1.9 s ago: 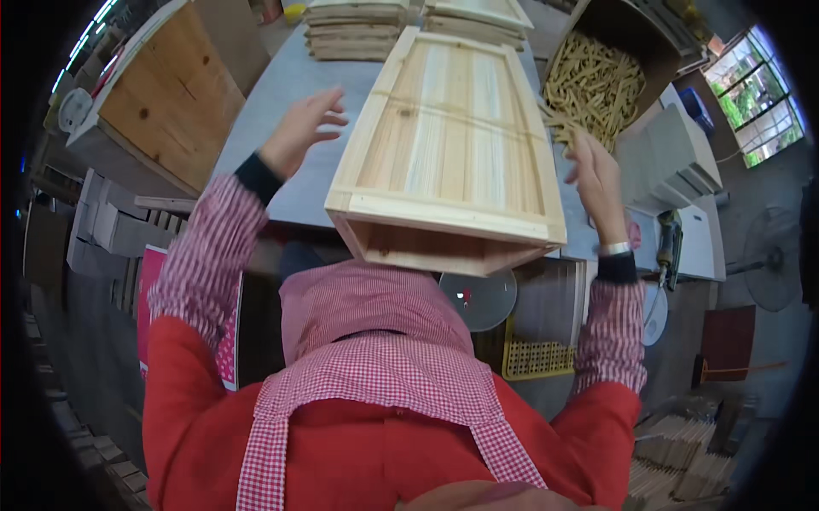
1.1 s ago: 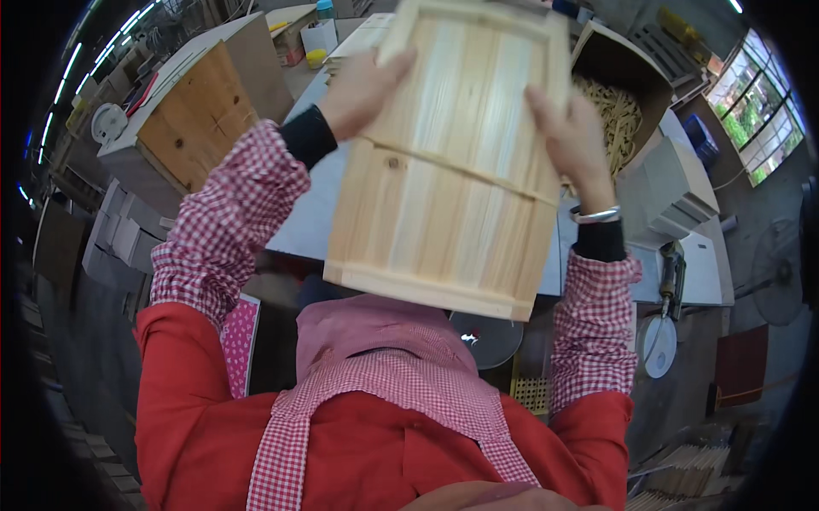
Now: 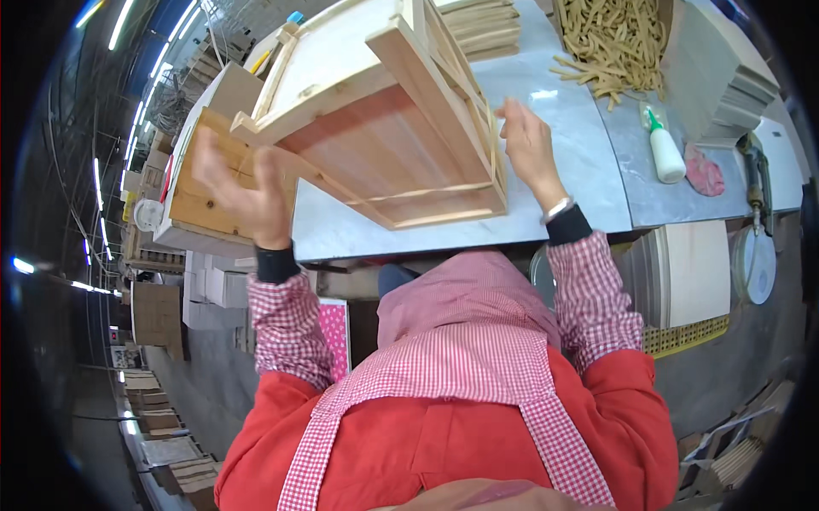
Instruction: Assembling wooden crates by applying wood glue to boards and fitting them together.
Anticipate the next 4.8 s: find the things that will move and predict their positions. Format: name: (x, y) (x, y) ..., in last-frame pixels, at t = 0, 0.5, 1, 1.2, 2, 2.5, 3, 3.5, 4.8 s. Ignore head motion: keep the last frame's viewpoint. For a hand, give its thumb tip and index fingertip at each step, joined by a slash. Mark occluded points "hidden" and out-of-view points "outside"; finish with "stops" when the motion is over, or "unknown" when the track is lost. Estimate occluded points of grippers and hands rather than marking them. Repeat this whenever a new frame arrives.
tapered wooden crate: (384, 115) (414, 121) (375, 163) (351, 151) (384, 127) (386, 94) (381, 78) (402, 87) (377, 97)
left hand: (276, 143)/(237, 121) (419, 63)/(438, 19) (369, 29)/outside (221, 117)/(209, 102) (369, 145)/(379, 158) (340, 162)/(345, 156) (292, 166)/(276, 140) (291, 47)/(312, 45) (267, 127)/(291, 124)
right hand: (497, 109)/(495, 103) (494, 66)/(493, 77) (499, 60)/(488, 44) (439, 23)/(425, 4) outside (504, 34)/(518, 46) (506, 61)/(514, 68) outside (444, 0)/(449, 13)

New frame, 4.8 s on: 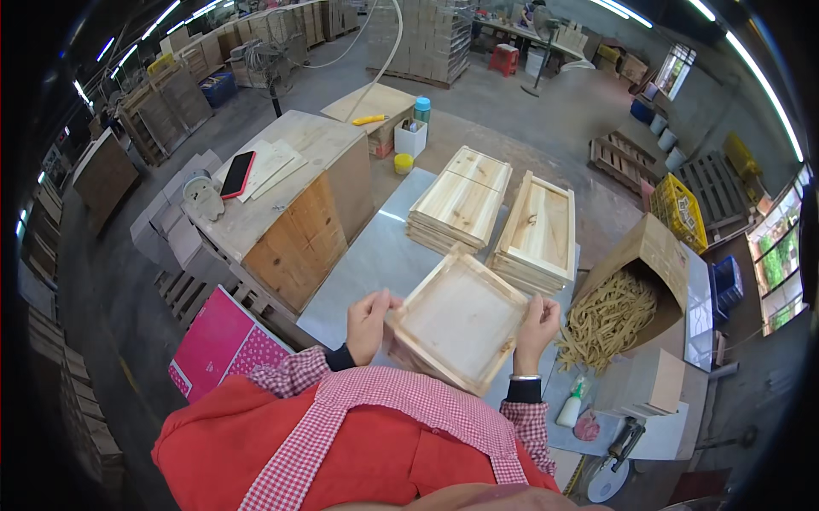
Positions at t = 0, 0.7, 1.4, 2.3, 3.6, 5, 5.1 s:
tan rubber band: hidden hidden hidden (559, 330) (472, 295) (448, 356) (448, 352)
left hand: (384, 283)/(398, 290) (456, 242)/(464, 260) (448, 234)/(457, 254) (418, 221)/(428, 241) (452, 296)/(455, 294) (391, 331)/(400, 314) (393, 330)/(403, 309)
right hand: (538, 297)/(532, 304) (543, 295)/(536, 307) (537, 284)/(530, 294) (555, 339)/(560, 339) (485, 327)/(504, 322) (506, 375)/(515, 375) (511, 370)/(519, 365)

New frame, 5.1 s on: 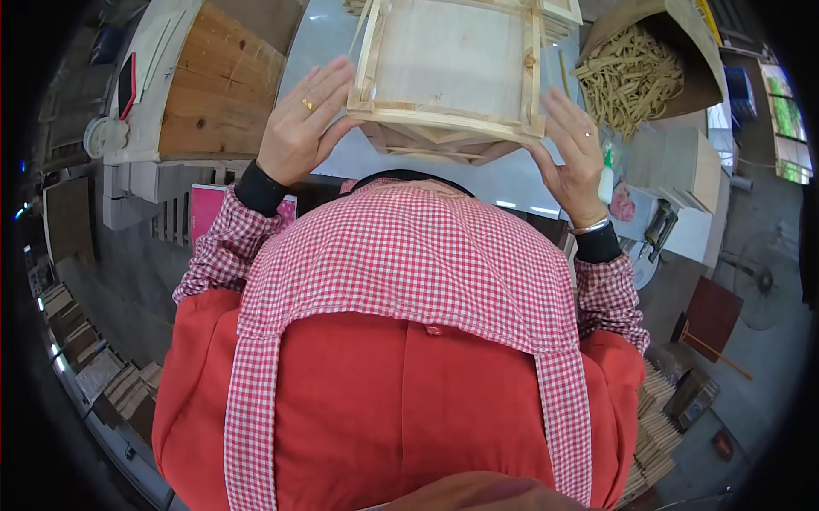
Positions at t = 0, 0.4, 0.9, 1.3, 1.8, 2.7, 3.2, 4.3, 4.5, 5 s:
tapered wooden crate: (448, 74) (434, 88) (411, 74) (436, 68) (445, 98) (473, 89) (492, 99) (484, 112) (465, 107) (473, 102)
tan rubber band: (442, 125) (442, 125) (401, 123) (418, 120) hidden hidden hidden hidden hidden hidden
left hand: (356, 119)/(357, 86) (344, 79)/(356, 73) (318, 98)/(324, 92) outside/(340, 8) (379, 27)/(390, 28) (415, 14)/outside (442, 23)/outside (397, 69)/(415, 74) (397, 63)/(417, 73) (420, 47)/(436, 65)
right hand: (536, 136)/(546, 128) (520, 146)/(514, 149) (492, 132)/(491, 142) (489, 160)/(483, 171) (528, 139)/(528, 134) (567, 77)/(566, 72) (585, 80)/(580, 78) (516, 152)/(524, 140) (509, 131)/(513, 120) (541, 94)/(524, 106)

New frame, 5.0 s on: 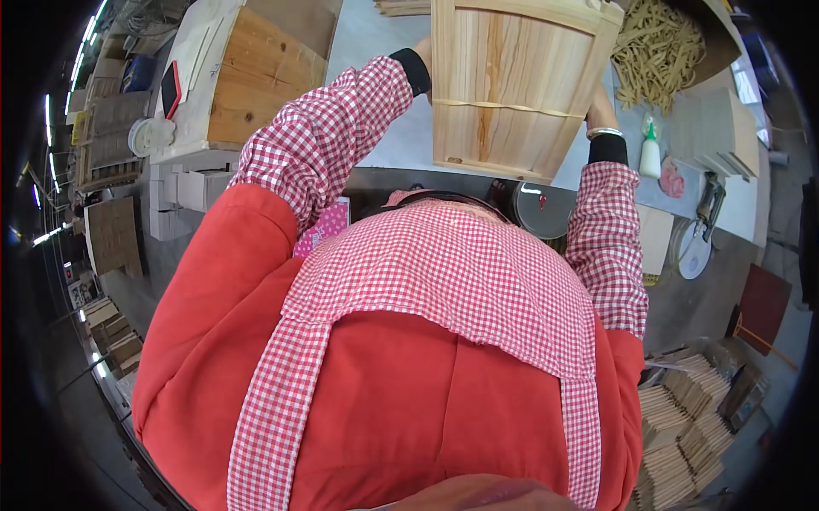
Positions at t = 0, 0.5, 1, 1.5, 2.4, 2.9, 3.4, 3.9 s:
tapered wooden crate: (514, 87) (526, 44) (529, 29) (494, 35) (449, 37) (465, 39) (478, 32) (488, 40)
left hand: (456, 37)/(474, 53) outside outside (377, 25)/(402, 14) outside outside outside outside
right hand: (577, 70)/(563, 85) (637, 40)/(630, 22) (635, 63)/(622, 38) (597, 86)/(593, 63) outside/(583, 5) outside outside outside

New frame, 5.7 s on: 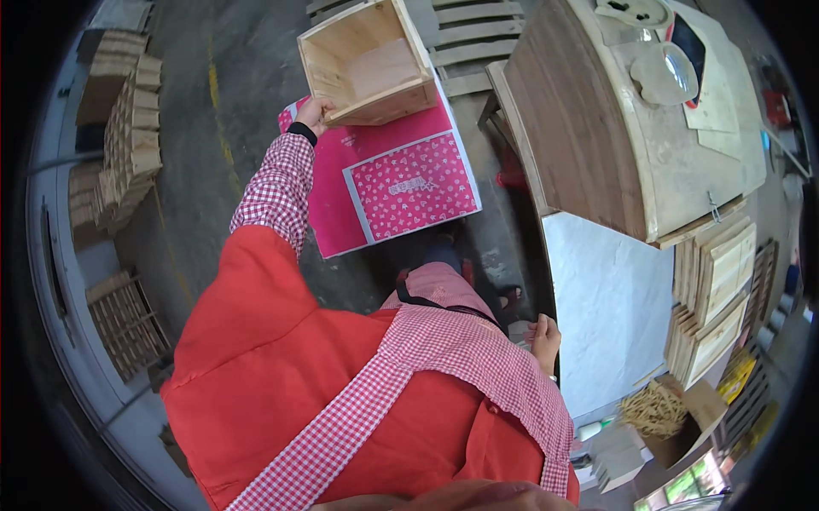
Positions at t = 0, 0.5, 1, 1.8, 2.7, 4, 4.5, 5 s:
tapered wooden crate: (367, 64) (379, 57) (388, 77) stops
framed wooden panel with dark knot: (717, 339) (717, 339) (717, 339) (713, 346) (620, 389) (612, 326) (582, 384) (565, 354)
framed wooden panel: hidden hidden hidden hidden (589, 328) (584, 348) (581, 355) (570, 368)
left hand: (329, 105)/(334, 98) (335, 93)/(339, 89) (432, 253)/(433, 247) (691, 326)/(683, 314) (576, 371)/(582, 364) (590, 320)/(598, 307) (537, 368)/(558, 370) (506, 367)/(517, 362)
right hand: (542, 316)/(535, 317) (527, 328)/(523, 330) (599, 379)/(586, 382) (682, 374)/(673, 375) (563, 402)/(567, 395) (534, 358)/(561, 361) (549, 377)/(565, 378) (615, 363)/(627, 363)

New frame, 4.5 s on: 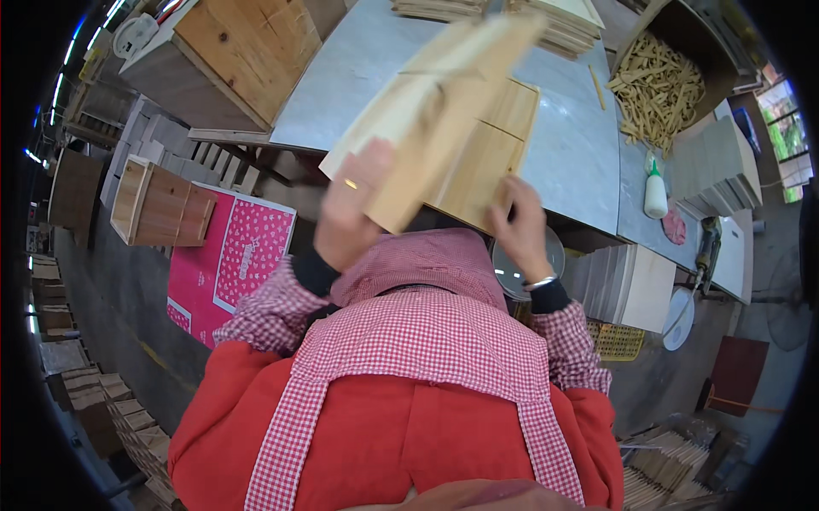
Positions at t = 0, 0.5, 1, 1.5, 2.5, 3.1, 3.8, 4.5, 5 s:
framed wooden panel with dark knot: (429, 115) (449, 161) (449, 160) (445, 155) (439, 153) (441, 151) hidden hidden (434, 151)
framed wooden panel: (493, 153) (513, 171) stops
white glue bottle with green nozzle: (655, 190) (655, 190) (655, 190) (655, 190) (667, 189) (555, 96) (592, 122) (517, 79) (568, 119)
left hand: (385, 192)/(387, 153) (429, 260)/(437, 243) (411, 200)/(417, 195) (395, 202)/(402, 196) (386, 201)/(389, 197) (385, 204)/(388, 199) unknown
right hand: (495, 206)/(509, 182) (528, 108)/(537, 93) (526, 84)/(536, 98) (515, 108)/(525, 113) (660, 187)/(670, 198) (557, 92)/(574, 99) (589, 124)/(606, 113) (515, 81)/(536, 74) (566, 125)/(584, 110)

